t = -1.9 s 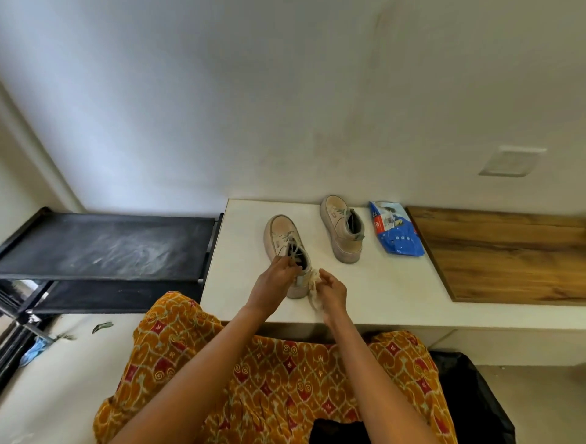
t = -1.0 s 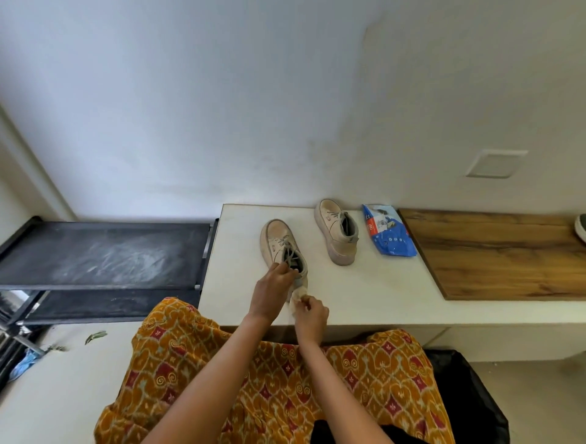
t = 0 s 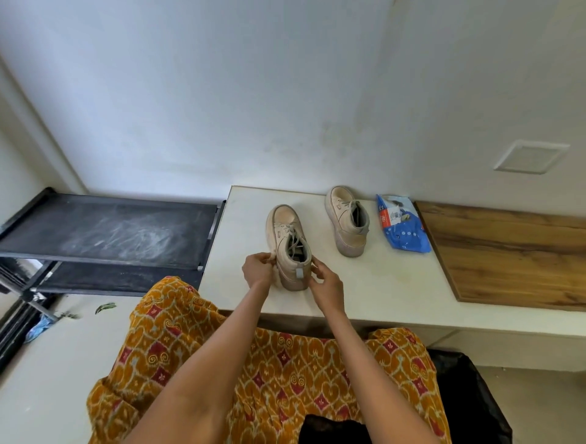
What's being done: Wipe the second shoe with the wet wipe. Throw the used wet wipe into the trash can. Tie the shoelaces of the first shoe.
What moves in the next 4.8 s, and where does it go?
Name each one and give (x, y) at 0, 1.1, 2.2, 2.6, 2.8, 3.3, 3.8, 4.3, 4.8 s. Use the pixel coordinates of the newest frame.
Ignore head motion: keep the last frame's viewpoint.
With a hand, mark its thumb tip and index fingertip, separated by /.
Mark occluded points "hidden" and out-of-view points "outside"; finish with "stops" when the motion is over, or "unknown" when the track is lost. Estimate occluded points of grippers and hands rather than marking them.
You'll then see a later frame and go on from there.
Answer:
beige lace-up shoe: (289, 247) (292, 247) (292, 247) (292, 247) (292, 247) (291, 246) (292, 284) stops
crumpled white wet wipe: hidden (454, 334) (447, 431) (447, 431) hidden hidden hidden hidden hidden
left hand: (271, 263)/(271, 256) (440, 320)/(446, 320) (460, 370)/(459, 390) (432, 305)/(443, 315) (385, 263)/(388, 260) (289, 238)/(284, 227) (290, 266)/(292, 259) (293, 259)/(293, 257) (297, 247)/(297, 256)
right hand: (303, 270)/(311, 254) (448, 330)/(445, 321) (473, 406)/(465, 398) (447, 320)/(440, 319) (388, 268)/(381, 266) (304, 246)/(303, 232) (301, 276)/(299, 258) (312, 252)/(304, 258) (304, 262)/(299, 264)

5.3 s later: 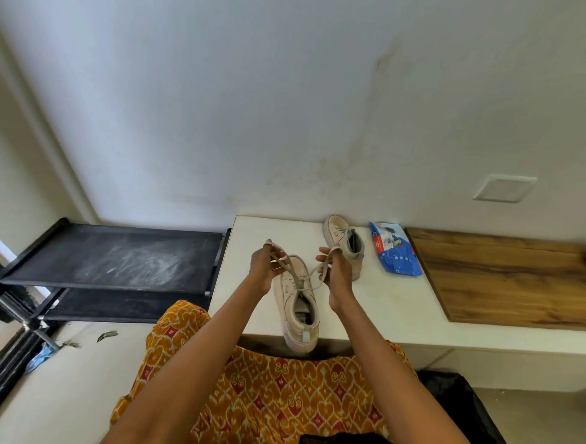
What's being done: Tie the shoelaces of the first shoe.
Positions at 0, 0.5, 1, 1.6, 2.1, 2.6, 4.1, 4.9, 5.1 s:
left hand: (270, 243)/(281, 252) (247, 275)/(248, 269) (304, 277)/(301, 283) (280, 254)/(287, 274) (277, 248)/(279, 261) (251, 245)/(252, 258) (274, 222)/(284, 239) (301, 210)/(310, 225) (311, 230)/(317, 249)
right hand: (336, 246)/(319, 251) (349, 267)/(345, 267) (304, 279)/(308, 294) (300, 281)/(303, 285) (293, 281)/(296, 285) (345, 263)/(348, 268) (337, 238)/(330, 243) (308, 237)/(301, 236) (312, 246)/(304, 239)

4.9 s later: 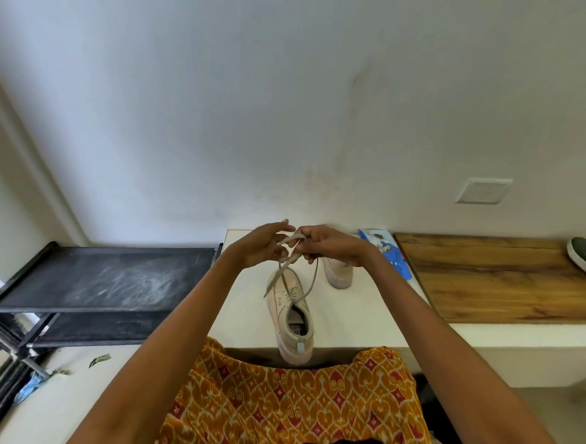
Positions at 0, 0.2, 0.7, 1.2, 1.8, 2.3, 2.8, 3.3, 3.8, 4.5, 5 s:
left hand: (289, 222)/(299, 236) (299, 241)/(307, 258) (301, 253)/(311, 244) (259, 246)/(263, 246) (282, 290)/(284, 292) (299, 299)/(290, 297) (284, 297)/(292, 298) (297, 296)/(294, 296) (296, 293)/(293, 297) (296, 298)/(293, 296) (296, 293)/(291, 297)
right hand: (297, 247)/(290, 246) (301, 256)/(292, 249) (307, 243)/(305, 242) (329, 264)/(321, 254) (345, 315)/(338, 303) (298, 300)/(302, 301) (307, 293)/(309, 296) (363, 252)/(359, 264) (303, 297)/(312, 306) (347, 257)/(342, 267) (305, 305)/(299, 304)

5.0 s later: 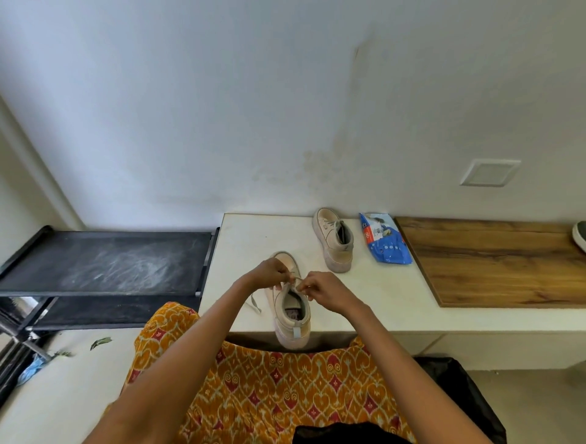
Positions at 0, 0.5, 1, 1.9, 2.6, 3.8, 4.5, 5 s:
right hand: (302, 289)/(296, 289) (295, 283)/(299, 281) (297, 276)/(289, 275) (297, 283)/(299, 289) (307, 272)/(305, 274) (312, 271)/(308, 273) (303, 279)/(303, 285) (279, 284)/(280, 270)

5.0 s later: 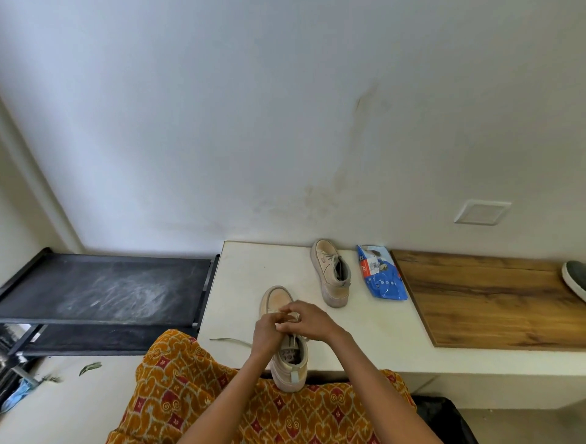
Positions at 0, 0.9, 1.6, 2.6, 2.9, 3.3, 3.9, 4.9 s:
left hand: (286, 321)/(292, 318) (291, 320)/(291, 318) (268, 281)/(270, 302) (290, 318)/(289, 316) (290, 321)/(288, 322) (282, 318)/(291, 315) (288, 317)/(275, 305) (279, 327)/(279, 327)
right hand: (278, 324)/(279, 307) (291, 323)/(287, 306) (290, 325)/(290, 323) (291, 324)/(290, 329) (291, 319)/(295, 320) (292, 314)/(296, 316) (292, 318)/(296, 321) (291, 319)/(297, 323)

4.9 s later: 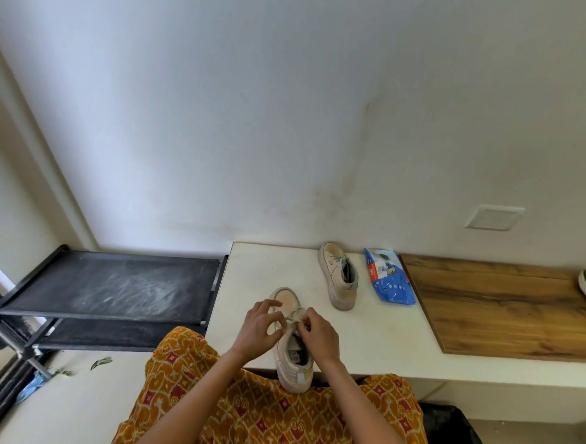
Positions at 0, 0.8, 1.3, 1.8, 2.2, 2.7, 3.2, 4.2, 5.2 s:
left hand: (286, 327)/(285, 327) (296, 311)/(282, 319) (296, 318)/(295, 323) (298, 317)/(288, 326) (289, 316)/(284, 326) (290, 319)/(284, 330) (285, 318)/(285, 326) (297, 308)/(295, 316) (268, 308)/(278, 324)
right hand: (298, 320)/(303, 324) (299, 321)/(302, 324) (311, 318)/(312, 336) (309, 327)/(313, 320) (309, 324)/(311, 336) (301, 322)/(311, 339) (304, 323)/(314, 339) (304, 311)/(298, 319) (319, 322)/(311, 335)

